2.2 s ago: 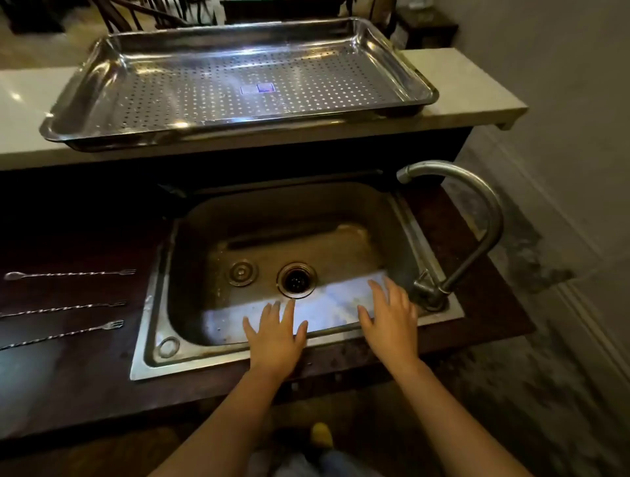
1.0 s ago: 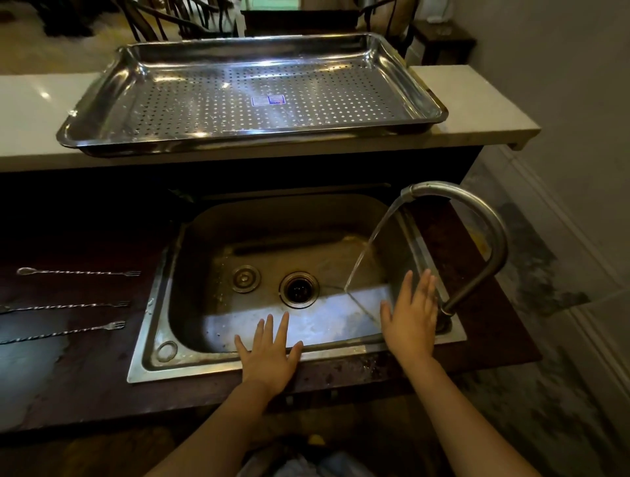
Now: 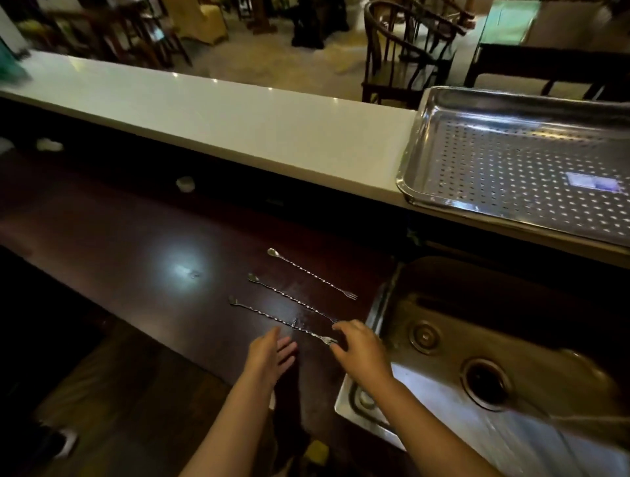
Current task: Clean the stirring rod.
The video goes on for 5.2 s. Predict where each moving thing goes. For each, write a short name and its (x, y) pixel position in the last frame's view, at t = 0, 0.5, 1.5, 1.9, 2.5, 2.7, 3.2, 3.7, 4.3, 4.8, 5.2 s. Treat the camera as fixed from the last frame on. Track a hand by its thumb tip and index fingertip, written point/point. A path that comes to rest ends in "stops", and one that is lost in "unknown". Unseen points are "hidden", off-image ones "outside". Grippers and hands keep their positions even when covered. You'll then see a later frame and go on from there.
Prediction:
twisted metal stirring rod: (282, 322) (278, 321) (345, 321) (480, 337) (601, 366) (608, 371) outside outside outside outside outside
left hand: (279, 327)/(284, 331) (267, 325)/(281, 333) (323, 308)/(330, 308) (458, 321)/(467, 323) (563, 340)/(575, 343) (571, 350)/(576, 349) outside outside outside outside outside
right hand: (330, 341)/(331, 322) (311, 335)/(312, 328) (376, 345)/(372, 343) (547, 387)/(552, 383) outside outside outside outside outside outside outside

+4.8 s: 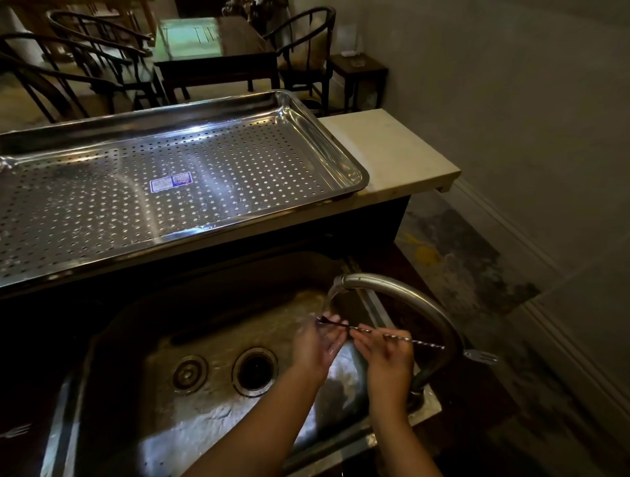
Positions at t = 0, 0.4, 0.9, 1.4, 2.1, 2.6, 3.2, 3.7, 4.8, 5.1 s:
twisted metal stirring rod: (402, 338) (393, 335) (361, 322) (308, 305) (296, 317) (253, 329) (166, 353) outside outside outside
left hand: (319, 315)/(334, 316) (313, 309)/(324, 309) (290, 298)/(305, 302) (272, 302)/(276, 301) (252, 319)/(257, 317) (210, 330)/(213, 330) (134, 361)/(141, 351) outside outside outside
right hand: (373, 330)/(368, 326) (378, 327)/(371, 327) (355, 320)/(350, 320) (293, 303)/(296, 304) (353, 304)/(338, 309) (323, 302)/(315, 311) (266, 318)/(251, 338) (71, 465)/(55, 470) outside outside

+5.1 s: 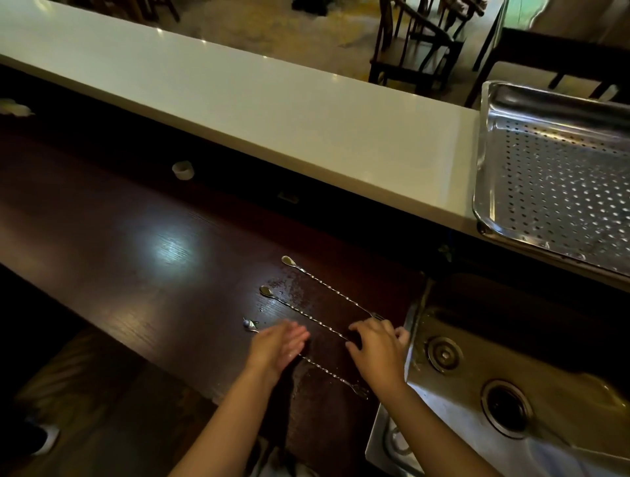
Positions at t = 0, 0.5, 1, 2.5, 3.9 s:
twisted metal stirring rod: (314, 320) (314, 321) (339, 323) outside outside
left hand: (289, 320)/(298, 325) (316, 325)/(323, 331) (338, 320)/(341, 320) outside outside
right hand: (346, 337)/(349, 320) (350, 330)/(348, 333) (382, 341)/(378, 342) outside outside

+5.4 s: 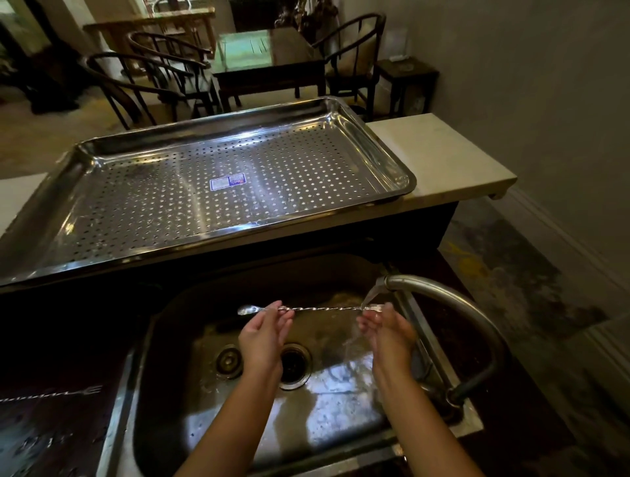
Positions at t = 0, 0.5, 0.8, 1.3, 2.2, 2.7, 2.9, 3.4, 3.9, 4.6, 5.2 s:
twisted metal stirring rod: (311, 309) (297, 313) (250, 333) (63, 423) (37, 439) (38, 436) stops
twisted metal stirring rod: (39, 396) (39, 396) (39, 396) (39, 396) (39, 396) (39, 396) (39, 396) outside outside (163, 343) (317, 311)
left hand: (275, 305)/(280, 301) (256, 310)/(265, 304) (209, 328)/(214, 323) outside outside outside outside outside (47, 413)/(67, 402) (193, 333)/(197, 331) (304, 312)/(310, 311)
right hand: (382, 303)/(370, 309) (359, 308)/(350, 314) (307, 343)/(303, 336) (133, 409)/(128, 415) (81, 415)/(83, 420) (79, 413)/(84, 415) (66, 395)/(74, 379) (66, 384)/(67, 390) (88, 404)/(84, 409) (269, 343)/(264, 338) (337, 307)/(338, 307)

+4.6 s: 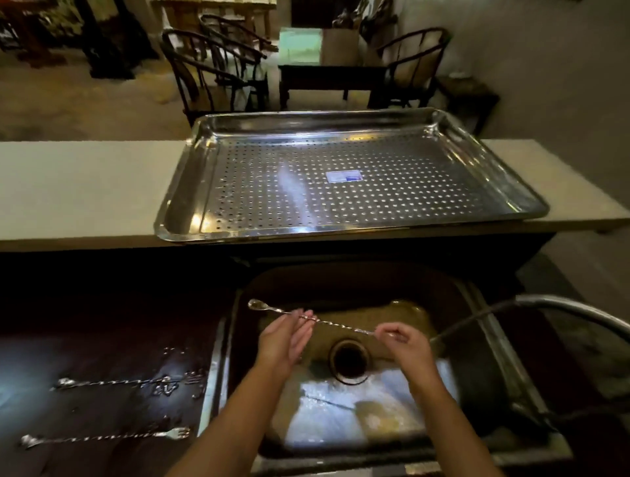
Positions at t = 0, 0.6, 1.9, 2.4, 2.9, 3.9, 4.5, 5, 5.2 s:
twisted metal stirring rod: (320, 321) (425, 315) (521, 351) (519, 349) (511, 350) (403, 303) (386, 306) (317, 323) (256, 330)
left hand: (301, 314)/(306, 313) (411, 313)/(415, 313) (432, 319)/(451, 329) (455, 318)/(466, 320) (494, 325)/(498, 323) (385, 294)/(383, 289) (427, 317)/(434, 317) (293, 316)/(292, 313) (215, 325)/(216, 321)
right hand: (374, 336)/(373, 332) (440, 314)/(440, 314) (520, 342)/(510, 341) (517, 345)/(515, 340) (506, 344)/(495, 342) (481, 313)/(474, 318) (451, 328)/(449, 327) (381, 332)/(381, 331) (318, 331)/(316, 332)

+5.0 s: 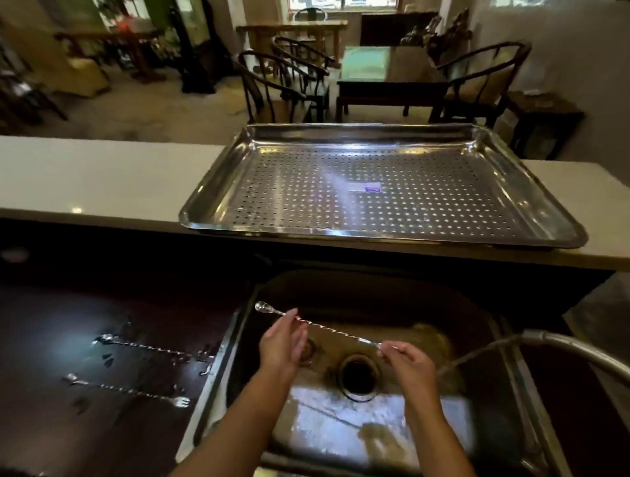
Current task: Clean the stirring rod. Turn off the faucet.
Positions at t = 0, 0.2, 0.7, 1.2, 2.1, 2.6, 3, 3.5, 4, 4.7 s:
twisted metal stirring rod: (323, 328) (267, 324) (190, 325) (188, 331) (182, 319) stops
metal faucet handle: (536, 473) (536, 473) (536, 473) (536, 473) (536, 473) (536, 473) outside (550, 467) (541, 474) hidden
left hand: (296, 314)/(297, 312) (226, 310)/(229, 307) (141, 312)/(141, 311) (136, 320)/(135, 317) (214, 324)/(219, 325) (342, 400)/(345, 393) (380, 429)/(364, 403) (366, 435)/(352, 393) (363, 432)/(351, 391) (213, 391)/(210, 378)
right hand: (380, 347)/(380, 346) (318, 334)/(315, 334) (226, 329)/(220, 328) (219, 324)/(221, 324) (263, 345)/(264, 338) (419, 426)/(423, 407) (507, 448)/(546, 423) (507, 444)/(540, 410) (480, 457)/(520, 427) (279, 397)/(292, 357)

